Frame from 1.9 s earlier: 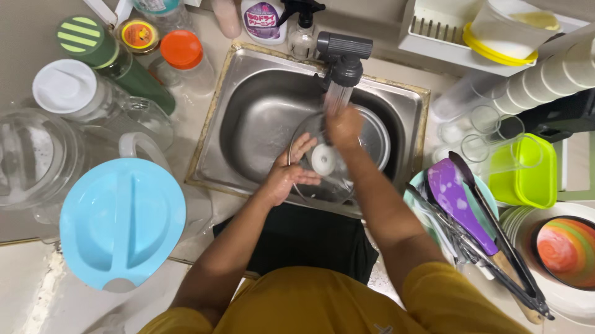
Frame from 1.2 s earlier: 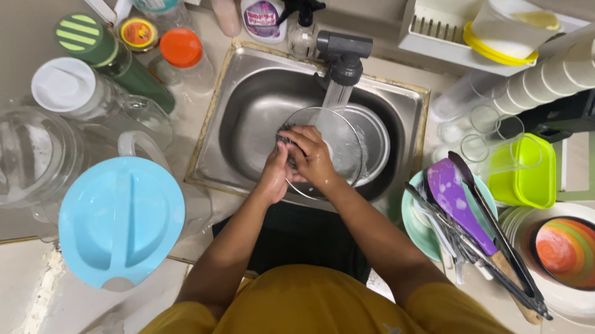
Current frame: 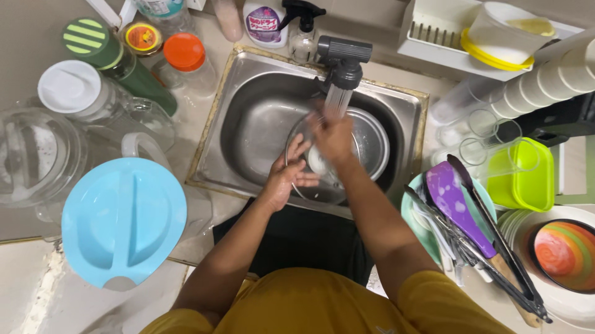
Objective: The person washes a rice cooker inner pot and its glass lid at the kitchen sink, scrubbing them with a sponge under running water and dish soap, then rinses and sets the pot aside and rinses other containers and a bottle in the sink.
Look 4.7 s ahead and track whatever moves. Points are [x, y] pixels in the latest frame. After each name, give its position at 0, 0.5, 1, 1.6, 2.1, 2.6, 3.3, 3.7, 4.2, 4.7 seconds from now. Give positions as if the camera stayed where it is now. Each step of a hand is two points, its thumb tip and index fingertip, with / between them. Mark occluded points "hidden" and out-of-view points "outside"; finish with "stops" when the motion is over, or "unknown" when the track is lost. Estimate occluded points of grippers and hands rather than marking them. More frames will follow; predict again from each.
glass lid with white knob: [323, 158] [323, 156] [324, 167] [323, 163] [318, 159] [320, 164] [325, 163] [322, 150] [305, 159] [317, 162]
steel wool scourer: [301, 149] [308, 143] [316, 137] [325, 129] [325, 128] [306, 146] [304, 149] [302, 144] [330, 155] [328, 129]
left hand: [302, 159]/[299, 135] [297, 167]/[309, 134] [303, 170]/[308, 135] [301, 165]/[306, 135] [297, 165]/[302, 131] [302, 173]/[299, 137] [284, 148]/[300, 136] [283, 137]/[296, 122] [257, 116]/[288, 144] [298, 135]/[304, 142]
right hand: [310, 114]/[315, 112] [305, 106]/[308, 111] [305, 111]/[309, 121] [316, 133]/[321, 122] [317, 129]/[328, 115] [309, 131]/[309, 131] [311, 135]/[310, 128] [305, 137]/[311, 123] [325, 164]/[321, 147] [326, 132]/[332, 115]

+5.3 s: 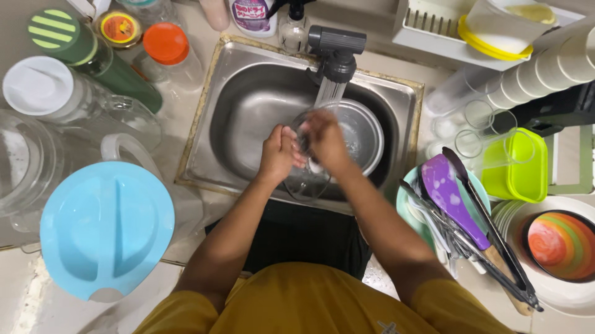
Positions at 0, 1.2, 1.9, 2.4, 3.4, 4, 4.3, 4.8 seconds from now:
glass lid with white knob: [311, 155] [309, 152] [313, 148] [313, 145] [314, 144] [314, 146] [314, 145] [305, 144]
steel wool scourer: [305, 141] [315, 146] [337, 137] [330, 128] [329, 129] [322, 133] [330, 132] [313, 139]
left hand: [288, 134]/[295, 138] [313, 154]/[305, 147] [318, 149]/[307, 143] [319, 140]/[308, 136] [317, 139]/[306, 136] [315, 139]/[306, 136] [316, 139]/[305, 134] [310, 136]/[301, 128]
right hand: [309, 122]/[310, 115] [314, 118]/[320, 127] [332, 102]/[329, 113] [333, 105]/[332, 99] [328, 109]/[323, 104] [320, 115]/[321, 112] [324, 107]/[323, 104] [319, 122]/[316, 121]

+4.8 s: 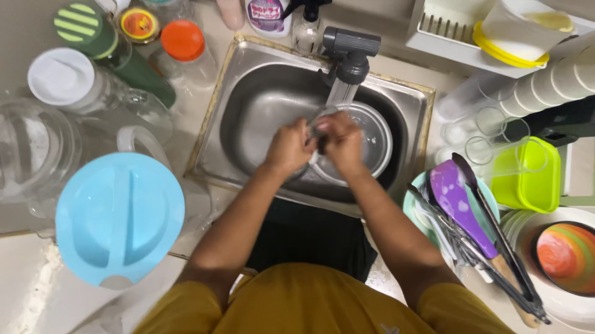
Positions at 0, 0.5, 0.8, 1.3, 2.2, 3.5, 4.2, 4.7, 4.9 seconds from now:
glass lid with white knob: [312, 144] [319, 147] [315, 153] [314, 153] [321, 160] [322, 140] [316, 147] [313, 136] [314, 146]
steel wool scourer: [321, 139] [326, 134] [325, 139] [327, 141] [313, 139] [333, 115] [321, 127] [332, 120] [308, 126]
left hand: [317, 136]/[309, 128] [319, 140]/[311, 133] [321, 141]/[314, 132] [320, 148]/[309, 137] [320, 150]/[308, 133] [296, 114]/[304, 127] [299, 119]/[308, 132] [304, 140]/[307, 137] [310, 141]/[310, 137]
right hand: [328, 122]/[325, 121] [328, 115]/[328, 109] [324, 116]/[324, 112] [322, 125]/[319, 122] [311, 123]/[311, 118] [333, 99]/[328, 91] [319, 109]/[315, 101] [327, 97]/[324, 90] [312, 104]/[309, 100]

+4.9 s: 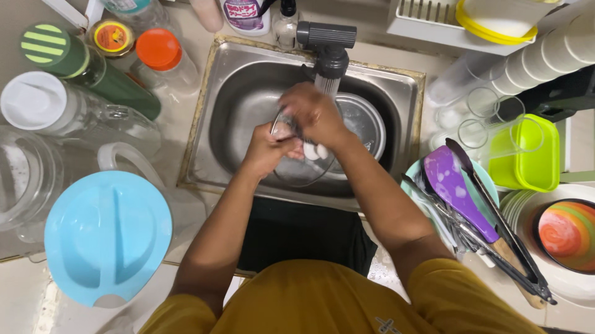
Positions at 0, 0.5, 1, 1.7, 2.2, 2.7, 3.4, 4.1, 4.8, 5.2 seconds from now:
glass lid with white knob: [304, 145] [299, 130] [299, 118] [313, 147] [289, 127] [308, 141] [298, 124] [300, 113] [302, 133] [303, 150]
steel wool scourer: [296, 126] hidden hidden [321, 120] [275, 156] [332, 131] [340, 136] [331, 136] [321, 133] [326, 133]
left hand: [300, 141]/[299, 137] [256, 121]/[284, 122] [244, 113]/[278, 125] [271, 119]/[298, 137] [243, 120]/[271, 124] [294, 125]/[305, 135] [310, 172]/[320, 145] [301, 137]/[292, 114] [267, 124]/[279, 121] [263, 134]/[276, 137]
right hand: [296, 103]/[293, 99] [275, 130]/[276, 100] [313, 155]/[298, 145] [313, 101]/[321, 95] [286, 162]/[275, 148] [332, 102]/[334, 98] [337, 131]/[332, 117] [333, 142]/[334, 115] [310, 123]/[316, 108] [301, 141]/[296, 125]

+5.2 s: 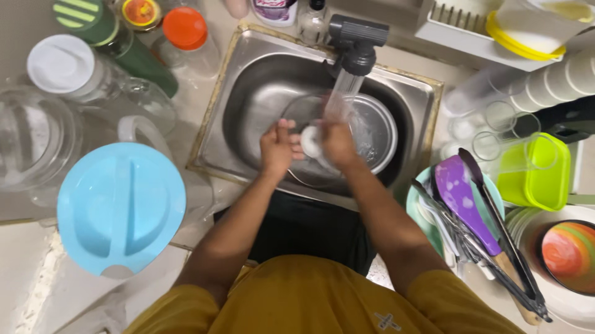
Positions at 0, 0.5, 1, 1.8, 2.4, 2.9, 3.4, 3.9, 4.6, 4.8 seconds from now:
glass lid with white knob: [316, 141] [316, 128] [319, 124] [354, 113] [320, 128] [316, 131] [298, 118] [296, 123] [363, 133] [384, 129]
steel wool scourer: [341, 127] [346, 128] [351, 128] [406, 62] outside stops
dark gray faucet lever: [329, 66] [329, 66] [329, 66] [329, 66] [329, 66] [329, 66] [334, 68] [340, 70] [357, 72] [357, 72]
left hand: [280, 121]/[291, 126] [277, 114]/[292, 121] [285, 111]/[294, 114] [351, 87]/[346, 83] [290, 103]/[284, 106] [317, 158]/[331, 136] [272, 98]/[285, 105] [259, 105]/[278, 112] [335, 101]/[348, 113] [361, 93]/[373, 107]
right hand: [315, 133]/[312, 116] [305, 141]/[304, 122] [349, 145]/[346, 124] unknown

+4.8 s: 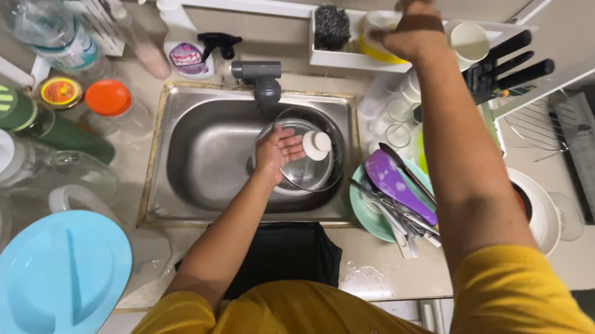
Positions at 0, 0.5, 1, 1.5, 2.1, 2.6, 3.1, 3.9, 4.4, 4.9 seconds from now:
glass lid with white knob: [308, 149] [330, 146] [327, 145] [318, 153] [289, 166] [267, 175] [253, 170] [253, 159] [273, 175] [278, 172]
yellow sponge: hidden hidden hidden [384, 17] [334, 105] [256, 156] [243, 166] [282, 149] [264, 146] [284, 142]
left hand: [276, 125]/[294, 133] [298, 119]/[315, 127] [293, 120]/[311, 129] [284, 128]/[302, 136] [250, 145]/[269, 151] [230, 156]/[250, 161] [218, 158]/[237, 163] [204, 156]/[230, 156] [235, 153]/[256, 162] [256, 159]/[265, 163]
right hand: [373, 32]/[397, 11] [372, 72]/[373, 47] [370, 70]/[373, 44] outside/[395, 0] [388, 69]/[338, 76] [266, 166]/[255, 155] [240, 194]/[237, 166] [288, 152]/[280, 132] [263, 145]/[249, 122] [280, 125]/[283, 126]

